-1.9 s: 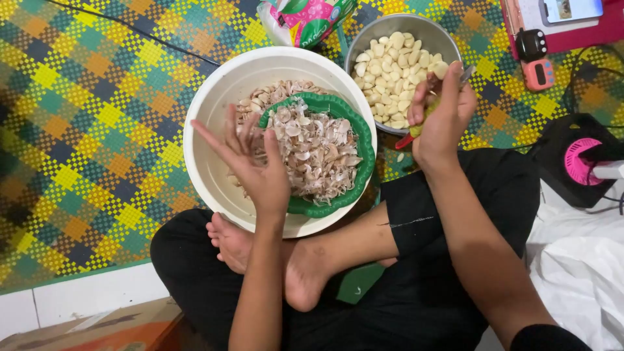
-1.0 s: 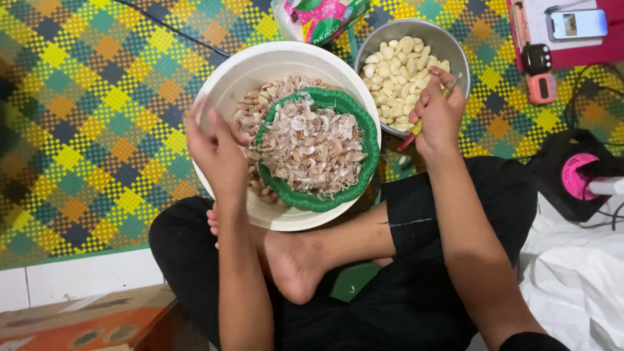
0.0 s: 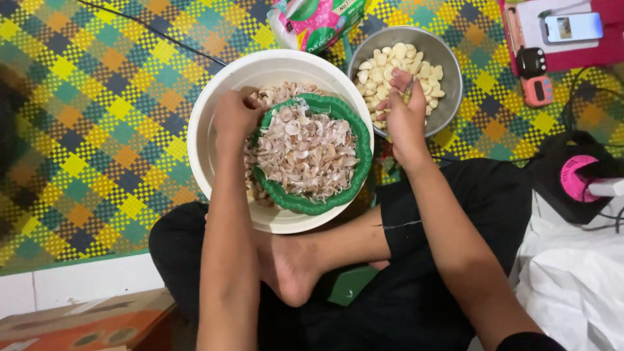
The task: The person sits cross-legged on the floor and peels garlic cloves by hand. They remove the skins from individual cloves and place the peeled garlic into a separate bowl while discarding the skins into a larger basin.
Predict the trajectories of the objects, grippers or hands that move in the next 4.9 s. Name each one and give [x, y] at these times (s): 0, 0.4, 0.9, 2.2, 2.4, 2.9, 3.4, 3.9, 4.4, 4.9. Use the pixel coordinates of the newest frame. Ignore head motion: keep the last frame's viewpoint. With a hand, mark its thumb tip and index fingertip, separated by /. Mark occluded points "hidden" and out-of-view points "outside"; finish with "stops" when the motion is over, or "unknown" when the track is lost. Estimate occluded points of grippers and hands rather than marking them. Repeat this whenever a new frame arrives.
small knife with olive-green wrapped handle: [406, 96] [401, 96] [374, 128] [338, 155] [337, 157] [340, 150] [339, 153] [350, 149] [347, 153] [334, 155]
garlic clove: hidden [249, 100] [279, 130] [309, 137] [306, 137] [309, 130] [311, 139] [315, 137] [305, 134] [304, 134]
left hand: [267, 113]/[260, 111] [250, 103]/[252, 95] [287, 137]/[275, 124] [316, 144]/[309, 127] [313, 143]/[306, 127] [304, 136]/[301, 113] [304, 139]/[310, 125] [315, 146]/[310, 128] [310, 143]/[304, 121] [305, 144]/[300, 122]
right hand: [395, 91]/[394, 74] [393, 82]/[390, 69] [377, 106]/[364, 81] [318, 147]/[309, 131] [316, 145]/[306, 131] [321, 138]/[312, 125] [320, 144]/[311, 135] [331, 137]/[323, 122] [328, 145]/[321, 127] [313, 148]/[307, 126]

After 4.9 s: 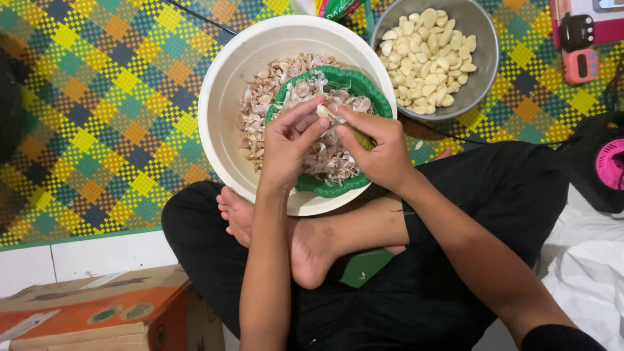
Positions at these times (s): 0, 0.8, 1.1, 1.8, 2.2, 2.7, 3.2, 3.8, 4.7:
small knife with olive-green wrapped handle: [359, 137] [365, 134] [361, 132] [357, 137] [354, 136] [348, 140] [365, 126] [351, 133] [359, 128]
left hand: [325, 123]/[320, 99] [329, 118]/[324, 99] [333, 120]/[325, 93] [316, 114]/[319, 100] [320, 117]/[321, 101] [320, 115]/[321, 97] [328, 121]/[338, 106] [322, 118]/[329, 96] [309, 111]/[316, 96]
right hand: [336, 128]/[329, 104] [343, 123]/[333, 108] [342, 121]/[331, 110] [339, 130]/[335, 102] [337, 128]/[330, 101] [337, 122]/[328, 109] [351, 109]/[347, 90] [333, 125]/[328, 101] [332, 117]/[332, 122]

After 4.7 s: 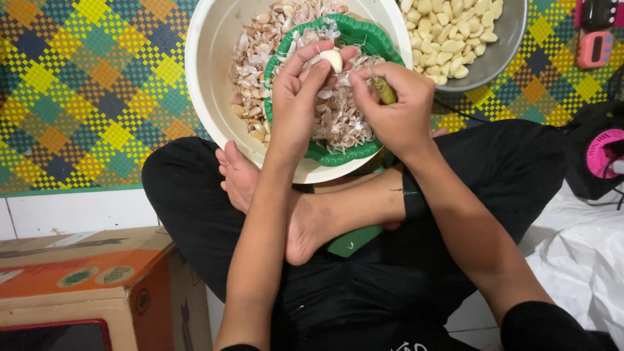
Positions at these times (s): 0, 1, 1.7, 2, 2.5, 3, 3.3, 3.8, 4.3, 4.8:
small knife with olive-green wrapped handle: [382, 89] [358, 103] [356, 104] [355, 105] [374, 102] [395, 93] [400, 92] [369, 97] [374, 94] [379, 97]
garlic clove: [332, 60] [322, 69] [324, 70] [327, 71] [334, 73] [342, 70] [343, 66] stops
left hand: [327, 63]/[335, 46] [318, 67]/[319, 54] [319, 66]/[342, 57] [321, 67]/[345, 62] [329, 66]/[350, 54] [340, 71]/[348, 34] [341, 73]/[336, 24] [341, 71]/[328, 21] [344, 74]/[332, 29] [344, 74]/[329, 27]
right hand: [353, 73]/[353, 78] [342, 92]/[342, 63] [337, 92]/[333, 70] [342, 93]/[336, 74] [352, 85]/[342, 73] [377, 68]/[369, 52] [384, 67]/[383, 43] [351, 82]/[352, 59] [357, 77]/[353, 50] [354, 75]/[348, 57]

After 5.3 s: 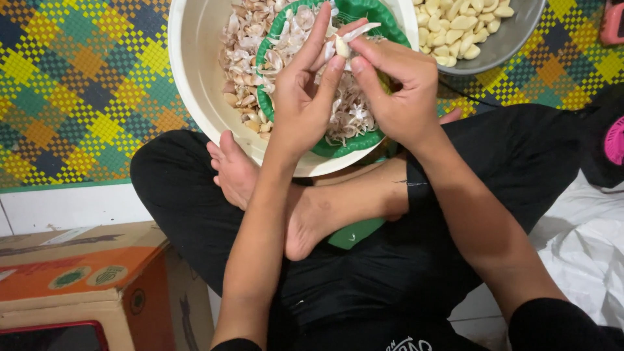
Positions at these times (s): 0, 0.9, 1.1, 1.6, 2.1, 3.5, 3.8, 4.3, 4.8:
small knife with olive-green wrapped handle: [383, 80] [393, 74] [389, 76] [377, 80] [385, 74] [372, 78] [376, 73] [372, 81] [447, 74]
garlic clove: [342, 47] [337, 38] [334, 37] [340, 38] [345, 38] [313, 31] [342, 44] [341, 56] hidden
left hand: [342, 59]/[323, 4] [336, 51]/[313, 6] [335, 50]/[302, 2] [343, 55]/[341, 28] [345, 56]/[339, 21] [307, 39]/[314, 14] [337, 51]/[347, 27] [342, 50]/[344, 44] [223, 20]/[227, 6]
right hand: [355, 58]/[348, 38] [363, 53]/[354, 28] [363, 51]/[362, 11] [350, 59]/[349, 28] [360, 52]/[358, 20] [334, 77]/[346, 55] [345, 60]/[349, 44] [348, 64]/[342, 57] outside/[465, 20]

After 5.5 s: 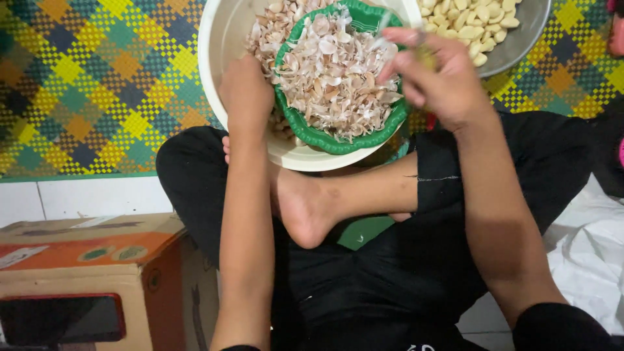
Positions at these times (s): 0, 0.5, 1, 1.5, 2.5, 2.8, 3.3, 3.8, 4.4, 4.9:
small knife with olive-green wrapped handle: [421, 64] [437, 63] [416, 72] [400, 86] [387, 86] [395, 89] [391, 87] [392, 96] [415, 89] [394, 86]
garlic clove: hidden hidden [277, 44] [365, 76] [356, 60] [357, 57] [356, 59] [351, 59] [371, 66] [354, 51]
left hand: [253, 83]/[258, 83] [251, 64]/[258, 50] [281, 51]/[265, 25] [367, 88]/[368, 55] [353, 67]/[355, 54] [351, 62]/[356, 51] [352, 65]/[356, 53] [348, 59]/[347, 35] [374, 78]/[371, 55] [354, 67]/[348, 39]
right hand: [394, 55]/[380, 32] [404, 65]/[418, 49] [394, 60]/[397, 31] [372, 75]/[360, 66] [371, 71]/[365, 50] [377, 75]/[384, 35] [371, 67]/[363, 47] [375, 68]/[364, 48] [399, 66]/[383, 49] [372, 77]/[380, 36]

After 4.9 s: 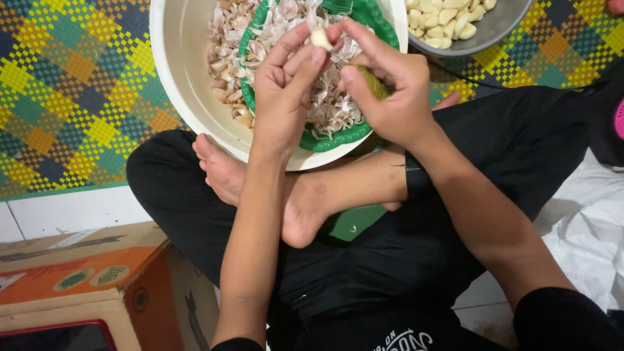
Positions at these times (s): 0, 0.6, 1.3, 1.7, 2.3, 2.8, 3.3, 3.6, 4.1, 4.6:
small knife with olive-green wrapped handle: [369, 80] [367, 79] [365, 77] [377, 73] [393, 64] [369, 75] [369, 76] [367, 76] [399, 53] [361, 80]
right hand: [343, 70]/[348, 23] [342, 59]/[331, 39] [339, 62]/[328, 39] [347, 56]/[337, 35] [361, 41]/[358, 3] [341, 61]/[331, 31] [342, 60]/[331, 42] [339, 61]/[326, 45] [371, 30]/[359, 5] [339, 70]/[352, 16]

